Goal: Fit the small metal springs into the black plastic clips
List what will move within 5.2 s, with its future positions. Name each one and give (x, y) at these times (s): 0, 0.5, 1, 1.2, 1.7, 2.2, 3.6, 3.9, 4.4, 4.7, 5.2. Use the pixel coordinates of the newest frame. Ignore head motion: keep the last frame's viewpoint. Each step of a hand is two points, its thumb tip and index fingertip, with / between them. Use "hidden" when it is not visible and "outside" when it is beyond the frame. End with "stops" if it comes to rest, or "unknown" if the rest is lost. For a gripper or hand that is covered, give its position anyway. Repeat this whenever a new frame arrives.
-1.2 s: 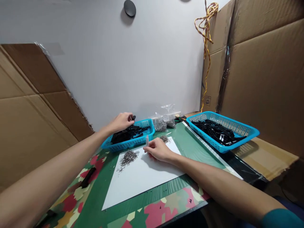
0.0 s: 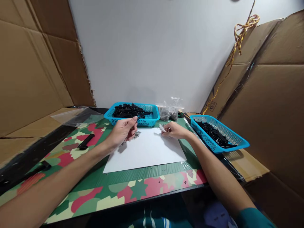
black plastic clip: (140, 118) (149, 132) (146, 131) (145, 130) (146, 130) (143, 127) (134, 124) (139, 126) (137, 126) (134, 124) (140, 131)
small translucent plastic tool: (162, 129) (159, 132) (156, 122) (154, 122) (154, 124) (154, 122) (147, 135) (148, 133) (145, 138) (150, 132) (152, 124)
left hand: (140, 117)/(134, 129) (153, 133)/(151, 140) (153, 132)/(151, 137) (152, 132)/(149, 136) (151, 133)/(146, 137) (149, 129)/(146, 133) (140, 125)/(136, 131) (144, 129)/(139, 134) (143, 128)/(138, 134) (142, 125)/(136, 133) (151, 131)/(146, 136)
right hand: (164, 135)/(165, 136) (161, 138)/(165, 138) (151, 132)/(154, 132) (150, 132)/(153, 131) (149, 134)/(152, 134) (149, 131)/(152, 132) (146, 142)/(153, 144) (149, 140)/(153, 143) (146, 146)/(151, 147) (148, 138)/(151, 141) (146, 130)/(150, 132)

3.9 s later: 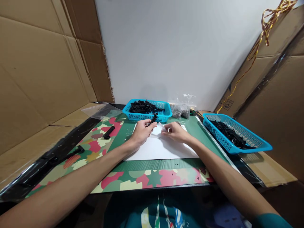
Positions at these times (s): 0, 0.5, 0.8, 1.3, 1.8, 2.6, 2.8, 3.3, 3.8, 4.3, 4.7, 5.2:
black plastic clip: (153, 120) (152, 119) (149, 117) (155, 124) (153, 123) (155, 125) (155, 126) (157, 127) (164, 126) (164, 133) stops
small translucent plastic tool: (161, 127) (158, 131) (163, 126) (166, 118) (166, 119) (166, 120) (166, 120) (168, 121) (173, 115) (168, 124) (166, 125) (165, 125)
left hand: (158, 122)/(153, 127) (157, 121)/(152, 127) (156, 119)/(151, 126) (165, 125)/(160, 129) (162, 123)/(158, 127) (164, 125)/(158, 133) (165, 127)/(158, 133) (167, 132)/(163, 127) (165, 128)/(162, 137) (164, 133)/(158, 142) stops
right hand: (162, 134)/(166, 137) (159, 138)/(163, 140) (161, 131)/(164, 134) (161, 123)/(163, 126) (159, 125)/(162, 127) (161, 126)/(163, 128) (161, 127)/(164, 129) (163, 126)/(166, 130) (169, 120)/(170, 124) (169, 130)/(175, 133) (169, 131)/(174, 133) (169, 131)/(172, 134)

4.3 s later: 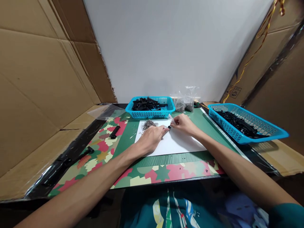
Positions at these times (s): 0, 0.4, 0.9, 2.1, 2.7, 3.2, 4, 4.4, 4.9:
black plastic clip: (168, 128) (166, 128) (167, 128) (168, 128) (168, 129) (168, 129) (148, 113) (141, 125) (141, 120)
small translucent plastic tool: (171, 118) (169, 119) (169, 120) (176, 111) (173, 114) (173, 115) (169, 116) stops
left hand: (168, 128)/(163, 137) (168, 130)/(163, 138) (169, 130)/(162, 139) (169, 130)/(163, 139) (169, 130)/(163, 139) (168, 130)/(163, 140) (147, 118)/(144, 121) (146, 128)/(136, 132) (147, 125)/(135, 128)
right hand: (173, 125)/(179, 126) (173, 125)/(178, 127) (173, 125)/(176, 128) (169, 116)/(176, 122) (166, 118)/(172, 124) (167, 119)/(173, 125) (163, 121)/(168, 127) stops

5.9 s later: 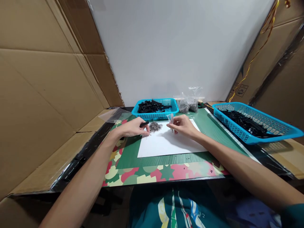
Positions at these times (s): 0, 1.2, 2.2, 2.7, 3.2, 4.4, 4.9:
black plastic clip: (144, 124) (153, 122) (155, 127) (160, 122) stops
left hand: (150, 134)/(148, 134) (165, 127)/(162, 132) (161, 121)/(165, 126) (164, 119)/(166, 124) (163, 118)/(166, 123) (164, 118)/(166, 122) (165, 120)/(166, 123)
right hand: (166, 125)/(172, 129) (163, 131)/(165, 132) (166, 124)/(167, 126) (166, 123)/(168, 125) (164, 128)/(169, 131) (166, 126)/(168, 127) (165, 130)/(165, 130)

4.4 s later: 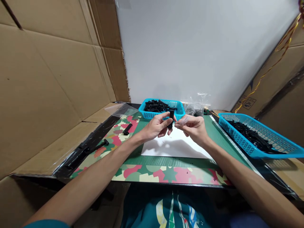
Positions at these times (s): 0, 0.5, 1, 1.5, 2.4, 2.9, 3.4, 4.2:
small translucent plastic tool: (181, 121) (179, 125) (179, 125) (179, 123) (179, 126) (179, 128) (177, 130) (177, 129)
left hand: (175, 118)/(175, 122) (176, 120)/(175, 123) (174, 118)/(177, 118) (172, 117)/(179, 117) (171, 116)/(177, 118) (173, 117)/(178, 119) (172, 118)/(175, 123) (174, 121)/(173, 129)
right hand: (176, 126)/(177, 127) (173, 131)/(172, 130) (173, 130)/(175, 133) (173, 129)/(175, 130) (175, 127)/(172, 127) (174, 130)/(172, 131) (173, 131)/(170, 132) (180, 126)/(170, 126)

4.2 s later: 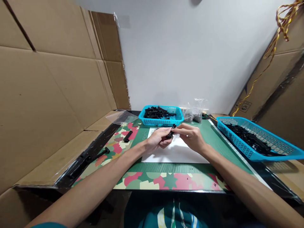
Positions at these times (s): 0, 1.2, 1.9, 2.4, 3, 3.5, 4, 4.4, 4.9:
black plastic clip: (171, 132) (174, 135) (172, 136) (172, 137) (172, 136) (172, 136) (172, 134) (173, 126) hidden
small translucent plastic tool: (176, 135) (180, 122) (176, 123) (177, 124) (176, 123) (177, 124) (177, 123) (187, 116) (182, 118)
left hand: (173, 127)/(172, 135) (171, 137)/(173, 137) (173, 138)/(172, 141) (171, 138)/(173, 141) (171, 138)/(173, 141) (173, 137)/(171, 143) (174, 136)/(173, 140) (171, 128)/(171, 125) (256, 143)/(253, 140)
right hand: (179, 131)/(170, 132) (175, 126)/(177, 128) (171, 127)/(174, 132) (171, 127)/(174, 132) (171, 128)/(175, 134) (171, 128)/(175, 134) (172, 126)/(174, 132) (183, 118)/(185, 126) (178, 121)/(181, 128)

